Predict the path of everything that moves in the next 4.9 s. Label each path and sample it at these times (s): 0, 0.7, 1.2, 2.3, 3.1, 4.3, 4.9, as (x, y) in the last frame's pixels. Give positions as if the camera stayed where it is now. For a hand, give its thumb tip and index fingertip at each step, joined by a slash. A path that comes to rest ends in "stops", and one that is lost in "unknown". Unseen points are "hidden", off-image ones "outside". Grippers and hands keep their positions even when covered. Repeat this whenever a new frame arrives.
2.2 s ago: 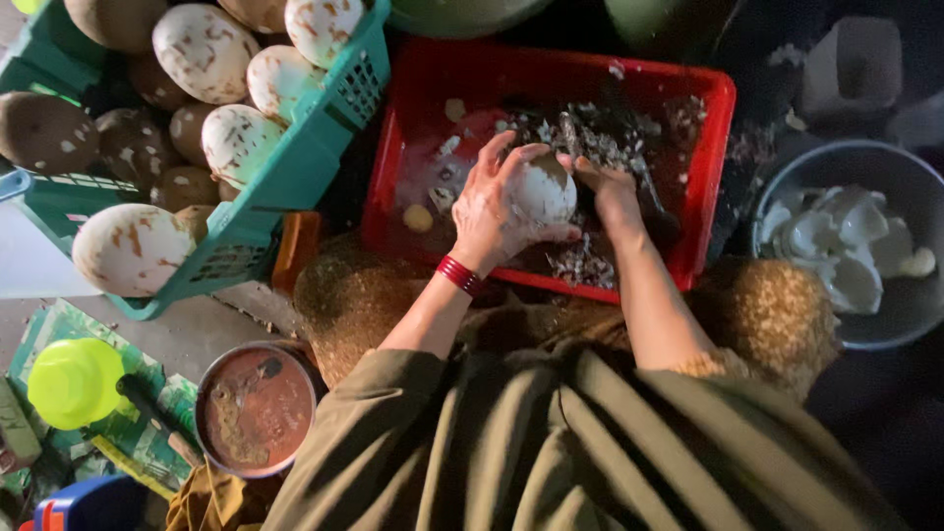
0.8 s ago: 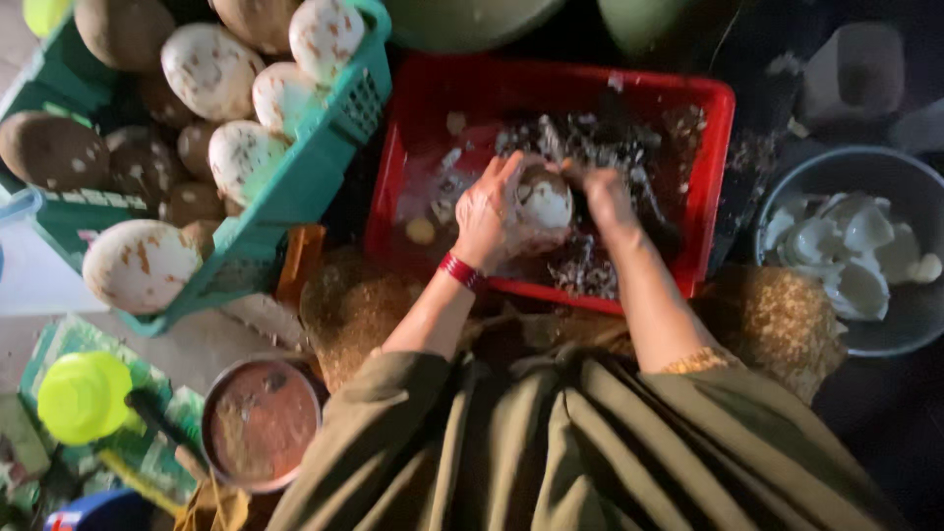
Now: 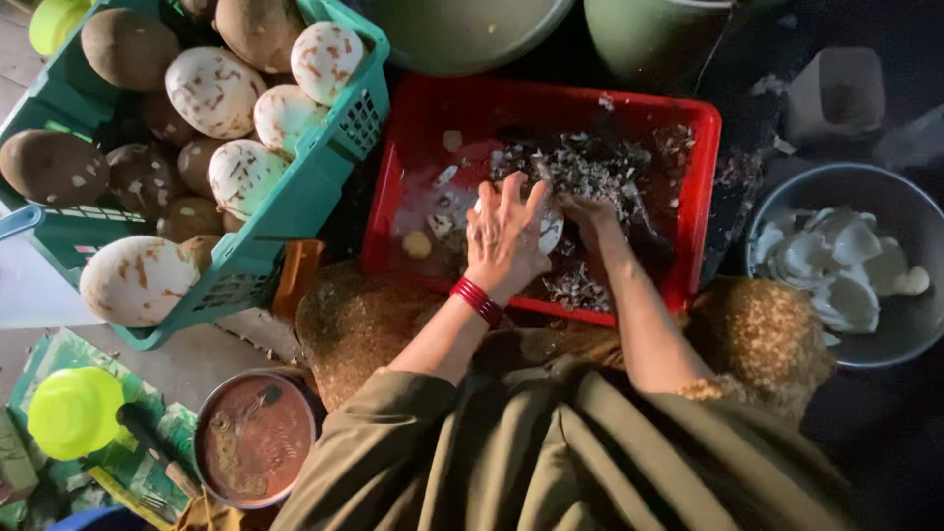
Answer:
small metal peeler: (562, 201) (565, 181) (504, 195) (540, 160) (547, 161) hidden (550, 163)
left hand: (532, 221)/(541, 176) (529, 230)/(513, 184) (506, 200)/(506, 175) (528, 213)/(518, 169) (556, 255)/(508, 183) (542, 241)/(525, 183) (544, 266)/(525, 186)
right hand: (553, 201)/(539, 206) (552, 197)/(547, 198) (546, 199)/(549, 194) (550, 194)/(543, 195) (568, 188)/(556, 181) (545, 217)/(542, 195) (550, 190)/(543, 190)

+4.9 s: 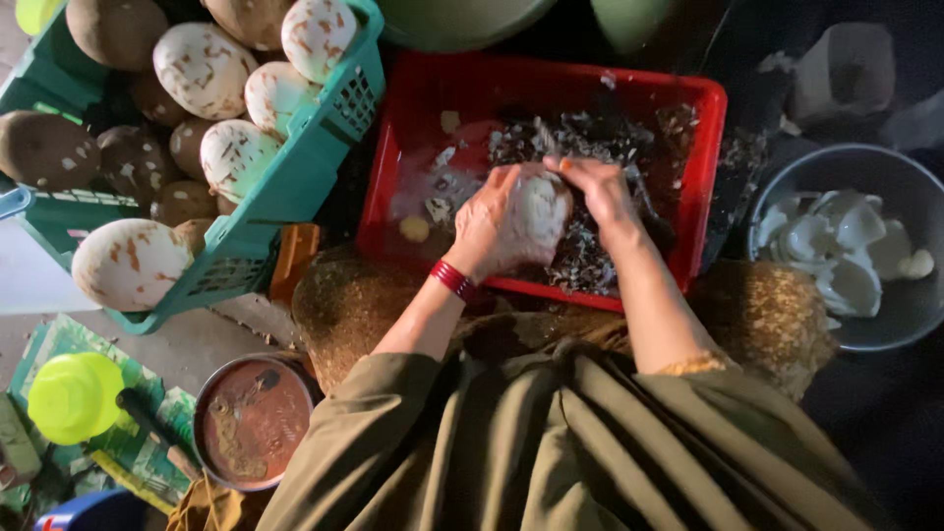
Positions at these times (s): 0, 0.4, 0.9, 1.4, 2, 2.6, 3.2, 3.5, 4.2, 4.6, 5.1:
small metal peeler: (549, 145) (583, 156) (576, 148) (570, 139) (560, 146) (560, 145) (560, 145) (560, 145) (551, 134) (553, 134) (561, 141)
left hand: (543, 251)/(523, 168) (527, 219)/(526, 156) (549, 245)/(529, 168) (557, 234)/(514, 160) (550, 244)/(527, 163) (531, 205)/(528, 155) (536, 247)/(544, 176) (556, 241)/(517, 151) (552, 233)/(526, 157) (552, 236)/(526, 158) (566, 238)/(527, 153)
right hand: (548, 173)/(542, 172) (563, 166)/(568, 169) (553, 178)/(552, 162) (569, 168)/(556, 166) (561, 176)/(550, 164) (547, 183)/(550, 177) (564, 174)/(551, 180) (567, 171)/(547, 171) (555, 173)/(539, 173) (557, 160)/(549, 153) (545, 179)/(555, 161)

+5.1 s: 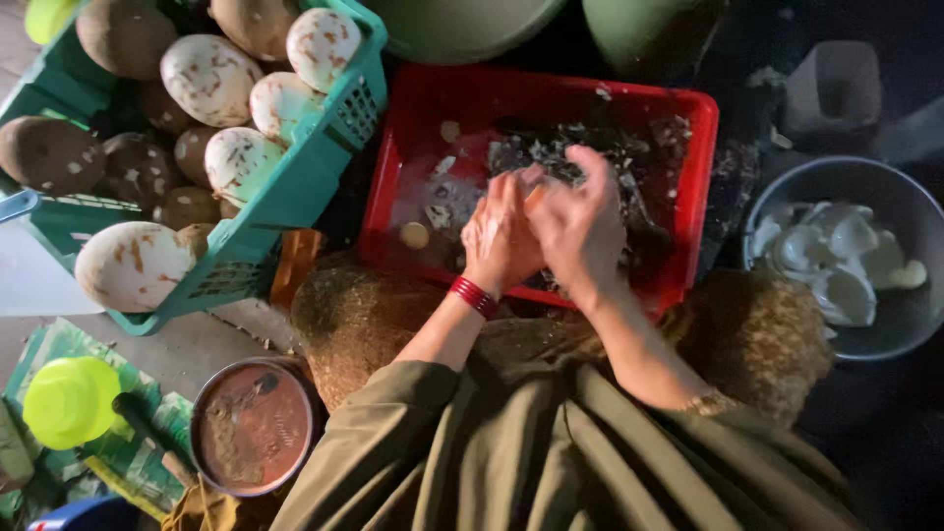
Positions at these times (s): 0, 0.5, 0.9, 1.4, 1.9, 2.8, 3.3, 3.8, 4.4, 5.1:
small metal peeler: (561, 154) (568, 160) (560, 158) (549, 155) (508, 163) (559, 177) (564, 161) (569, 145) (536, 139) (564, 161)
left hand: (566, 248)/(528, 166) (555, 255)/(503, 181) (548, 233)/(528, 161) (544, 253)/(532, 170) (547, 249)/(520, 168) (532, 228)/(518, 168) (526, 208)/(525, 158) (547, 252)/(512, 162) (542, 245)/(521, 165) (555, 247)/(498, 175)
right hand: (545, 191)/(555, 174) (580, 181)/(568, 184) (558, 190)/(556, 189) (552, 176)/(550, 184) (545, 177)/(545, 164) (548, 188)/(542, 178) (535, 194)/(541, 193) (567, 173)/(558, 173) (540, 174)/(531, 173) (573, 185)/(560, 185)

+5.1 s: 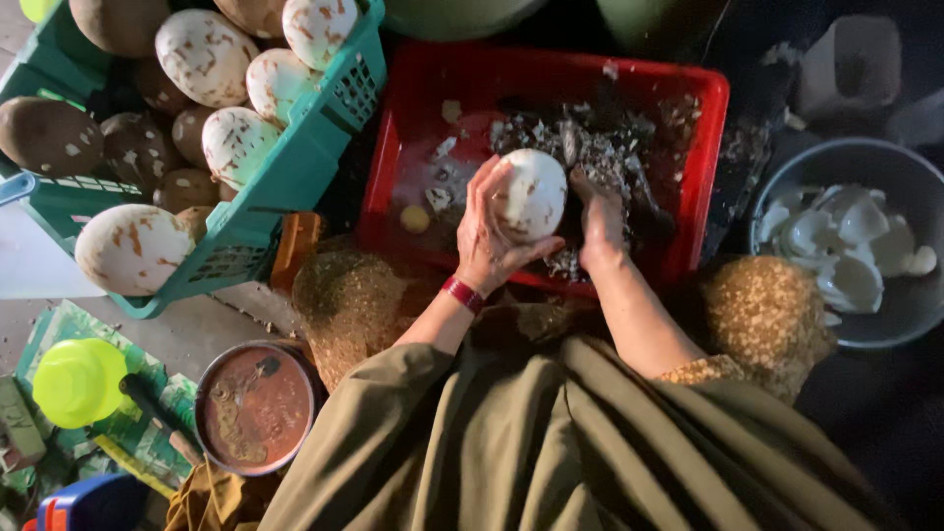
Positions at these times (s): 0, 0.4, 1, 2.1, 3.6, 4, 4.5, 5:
peeled white coconut: (528, 193) (524, 195) (523, 195) (524, 190) (524, 192) (523, 193) (511, 184) (513, 177)
small metal peeler: (569, 148) (569, 138) (554, 135) (529, 158) (563, 164) (575, 148) (643, 181) hidden
left hand: (558, 237)/(502, 163) (543, 221)/(511, 152) (547, 231)/(510, 155) (544, 226)/(512, 144) (538, 239)/(510, 152) (542, 240)/(515, 146) (520, 235)/(493, 129) (526, 215)/(518, 138)
right hand: (578, 173)/(565, 172) (575, 172)/(567, 162) (558, 169)/(549, 164) (555, 173)/(555, 153) (558, 173)/(554, 171) (567, 168)/(565, 165) (634, 192)/(643, 162) (626, 198)/(648, 172)

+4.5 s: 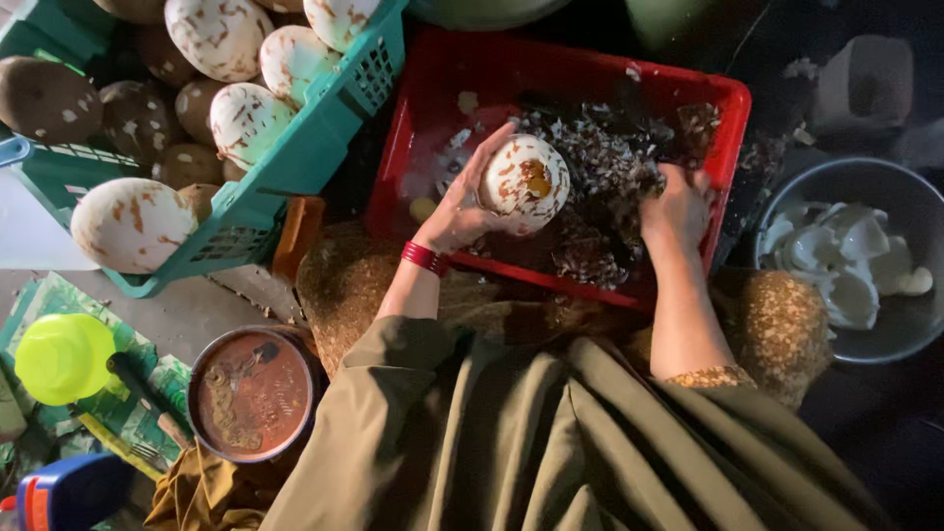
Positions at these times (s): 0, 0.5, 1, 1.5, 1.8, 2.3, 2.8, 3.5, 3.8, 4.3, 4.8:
peeled white coconut: (525, 180) (527, 173) (486, 126) (499, 135) (498, 129) (504, 119) (488, 136) (474, 130) (483, 137) (495, 137) (482, 133)
large knife with metal handle: (655, 189) (652, 181) (543, 137) (512, 152) (517, 146) (540, 139) (539, 145) (527, 157) (520, 155) (514, 155) (599, 131)
left hand: (532, 232)/(510, 122) (536, 211)/(537, 134) (433, 122)/(475, 100) (443, 123)/(479, 104) (455, 138)/(482, 113) (462, 139)/(493, 113) (423, 114)/(492, 109) (413, 115)/(474, 97) (422, 117)/(479, 100) (431, 115)/(488, 104) (428, 121)/(460, 103)
right hand: (642, 194)/(652, 164) (635, 199)/(658, 175) (550, 222)/(558, 198) (534, 214)/(543, 191) (522, 224)/(527, 197) (530, 220)/(532, 205) (548, 232)/(549, 209) (530, 232)/(539, 211) (532, 229)/(536, 219) (522, 218)/(535, 199) (590, 193)/(613, 190)

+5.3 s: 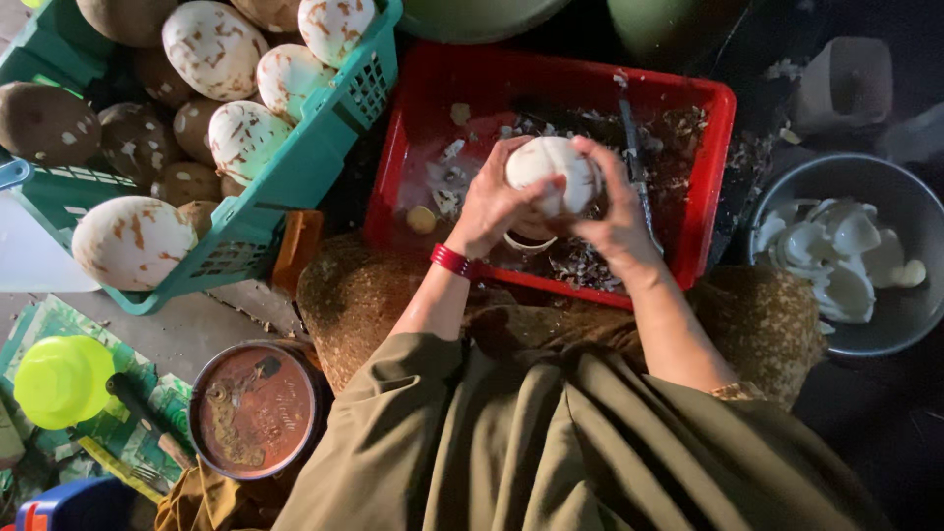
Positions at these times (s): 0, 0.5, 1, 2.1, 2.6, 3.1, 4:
peeled white coconut: (550, 178) (542, 182) (488, 164) (498, 172) (513, 176) (520, 173) (443, 139)
white coconut half: hidden (583, 170) (606, 157) (600, 149) (599, 158) (608, 155) hidden
yellow coconut sprout ball: hidden (555, 180) (582, 163) (598, 148) (619, 146) (462, 89) (462, 89)
left hand: (548, 183)/(530, 144) (541, 207)/(529, 143) (441, 161)/(483, 142) (451, 168)/(488, 152) (468, 174)/(500, 169) (481, 179)/(499, 161) (419, 144)/(433, 135)
right hand: (561, 226)/(578, 146) (578, 210)/(579, 139) (615, 182)/(626, 128) (582, 175)/(608, 116) (608, 164)/(640, 127) (638, 152)/(659, 133) (598, 156)/(595, 126)

